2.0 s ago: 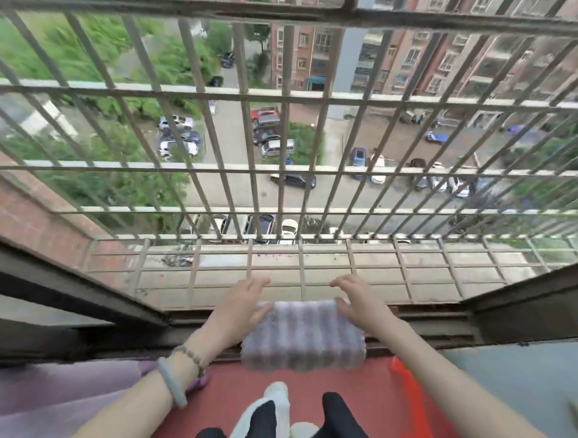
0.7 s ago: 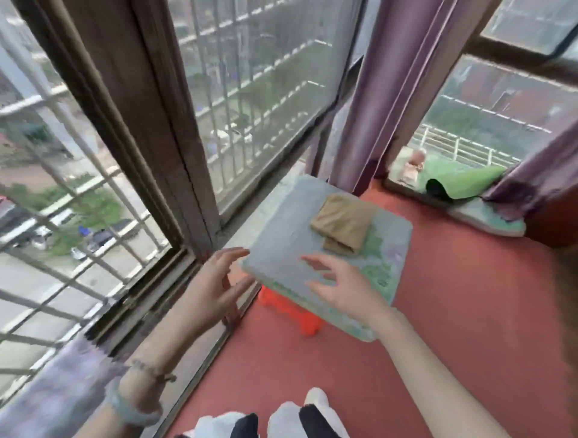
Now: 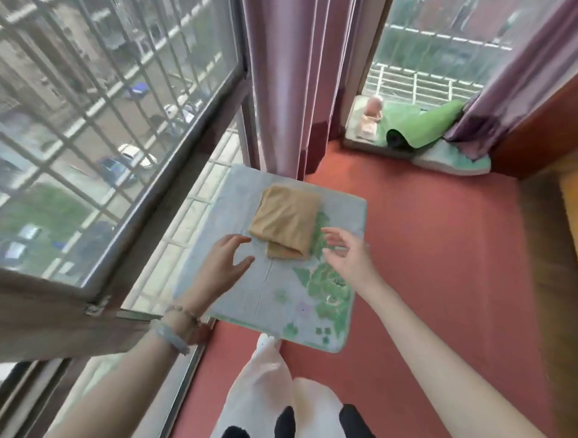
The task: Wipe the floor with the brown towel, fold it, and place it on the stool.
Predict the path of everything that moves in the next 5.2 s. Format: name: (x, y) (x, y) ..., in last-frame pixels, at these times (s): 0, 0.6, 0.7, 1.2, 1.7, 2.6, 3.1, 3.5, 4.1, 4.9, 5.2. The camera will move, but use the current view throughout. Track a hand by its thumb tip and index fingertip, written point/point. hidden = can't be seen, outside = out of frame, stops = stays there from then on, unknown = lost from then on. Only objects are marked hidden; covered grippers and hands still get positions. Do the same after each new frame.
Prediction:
brown towel: (286, 220) (286, 220) (287, 219) (289, 180) (394, 216) outside outside hidden hidden outside hidden
left hand: (250, 260)/(247, 243) (274, 220)/(254, 219) (278, 218)/(261, 220) (297, 175)/(294, 178) (407, 166)/(417, 183) outside unknown
right hand: (325, 251)/(320, 231) (306, 225)/(316, 211) (306, 222)/(317, 207) (329, 207)/(335, 184) (420, 272)/(434, 243) unknown

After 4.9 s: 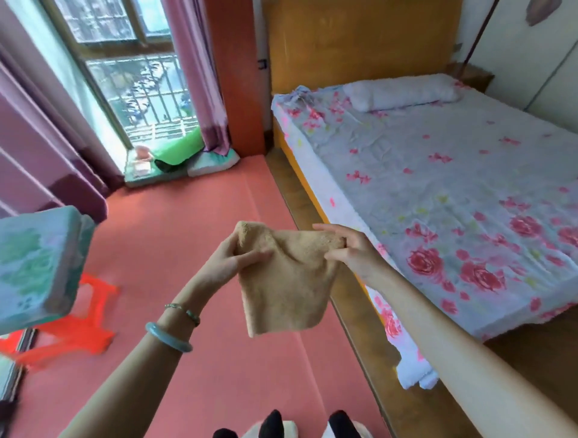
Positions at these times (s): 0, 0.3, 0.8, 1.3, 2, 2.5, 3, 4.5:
brown towel: (286, 275) (260, 254) (291, 386) outside outside outside outside outside
left hand: (273, 254)/(268, 236) (235, 267)/(219, 249) (286, 435)/(260, 435) outside outside outside outside outside
right hand: (328, 260)/(312, 231) (297, 245)/(270, 221) (288, 334)/(265, 329) outside outside outside outside outside

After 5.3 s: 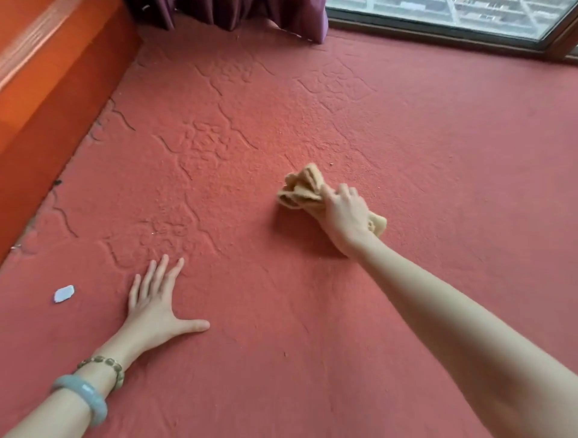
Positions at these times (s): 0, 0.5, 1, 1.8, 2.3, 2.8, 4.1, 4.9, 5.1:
brown towel: (323, 200) (344, 234) (365, 285) (291, 369) (514, 344) outside (388, 392) (538, 377) (471, 346)
left hand: (211, 329)/(180, 255) (210, 328)/(180, 254) (216, 323)/(184, 255) (258, 361)/(268, 290) (289, 328)/(279, 273) (282, 310)/(276, 270) (313, 339)/(307, 294) (436, 371)/(427, 323) (443, 364)/(424, 317)
right hand: (306, 203)/(319, 187) (340, 246)/(339, 232) (350, 285)/(360, 260) (300, 392)/(291, 363) (512, 335)/(522, 303) outside/(331, 424) (383, 407)/(392, 373) (543, 379)/(538, 355) (476, 343)/(469, 322)

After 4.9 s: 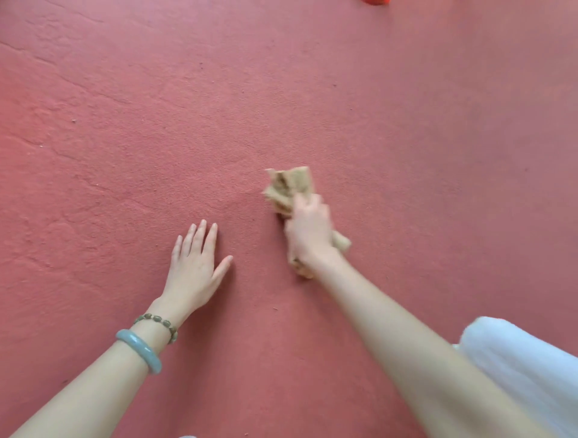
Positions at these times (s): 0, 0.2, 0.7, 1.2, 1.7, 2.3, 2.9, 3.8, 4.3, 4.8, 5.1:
brown towel: (301, 214) (241, 219) (404, 166) (246, 151) (378, 99) (375, 149) (396, 193) (503, 166) outside (438, 102) (460, 103)
left hand: (228, 254)/(211, 221) (229, 245)/(208, 218) (249, 217)/(226, 187) (248, 219)/(226, 187) (258, 220)/(226, 187) (282, 206)/(257, 169) (368, 206)/(347, 175) (447, 152)/(441, 112) (441, 99)/(454, 63) (411, 105)/(418, 67) (381, 117)/(372, 76)
right hand: (301, 213)/(298, 197) (239, 215)/(234, 201) (409, 159)/(413, 154) (249, 140)/(239, 127) (387, 92)/(385, 83) (374, 144)/(369, 128) (397, 209)/(389, 185) (505, 162)/(506, 150) outside (442, 99)/(436, 90) (464, 96)/(465, 90)

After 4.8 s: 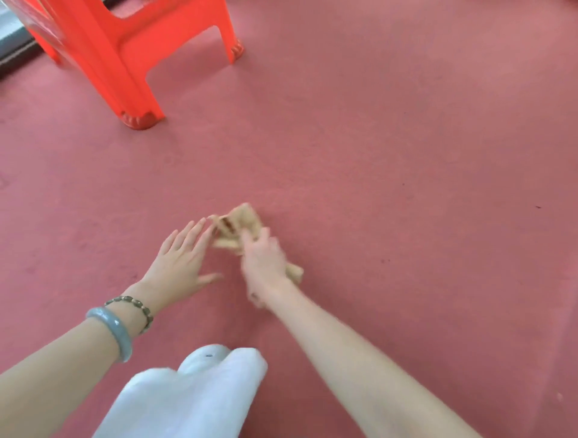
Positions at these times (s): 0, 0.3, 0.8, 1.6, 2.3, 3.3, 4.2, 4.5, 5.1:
brown towel: (253, 248) (279, 229) (306, 194) (386, 174) (231, 145) (415, 190) (529, 204) (500, 174) (344, 94)
left hand: (223, 273)/(210, 221) (205, 286)/(173, 238) (207, 286)/(176, 238) (208, 255)/(179, 218) (215, 204)/(189, 167) (304, 173)/(299, 136) (336, 163)/(324, 132) (333, 160)/(326, 131) (326, 144)/(305, 113)
right hand: (253, 247)/(246, 230) (279, 223)/(280, 207) (305, 187)/(303, 179) (389, 167)/(398, 149) (233, 140)/(231, 125) (417, 185)/(424, 177) (541, 200)/(543, 197) (504, 167)/(512, 162) (347, 88)/(348, 68)

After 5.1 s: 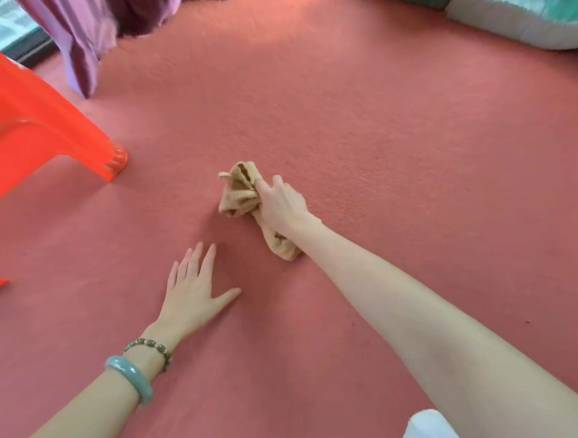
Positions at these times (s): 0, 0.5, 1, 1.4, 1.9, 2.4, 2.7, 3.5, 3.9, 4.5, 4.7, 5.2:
brown towel: (258, 208) (309, 161) (188, 186) (369, 137) (331, 164) (528, 191) outside (520, 177) (353, 106) (372, 103) (428, 108) (271, 82)
left hand: (242, 284)/(211, 240) (253, 279)/(211, 238) (251, 277)/(211, 237) (247, 282)/(210, 241) (298, 206)/(270, 166) (363, 180)/(350, 139) (373, 205)/(388, 167) (353, 161)/(344, 128) (347, 168)/(343, 128) (335, 161)/(327, 118) (334, 164)/(327, 120) (326, 145)/(319, 138)
right hand: (260, 201)/(258, 175) (304, 155)/(302, 146) (189, 173)/(175, 164) (368, 126)/(374, 105) (332, 158)/(323, 152) (548, 183)/(541, 173) outside (530, 166)/(537, 160) (351, 97)/(352, 93) (377, 110)/(384, 91) (430, 111)/(444, 100) (274, 85)/(265, 72)

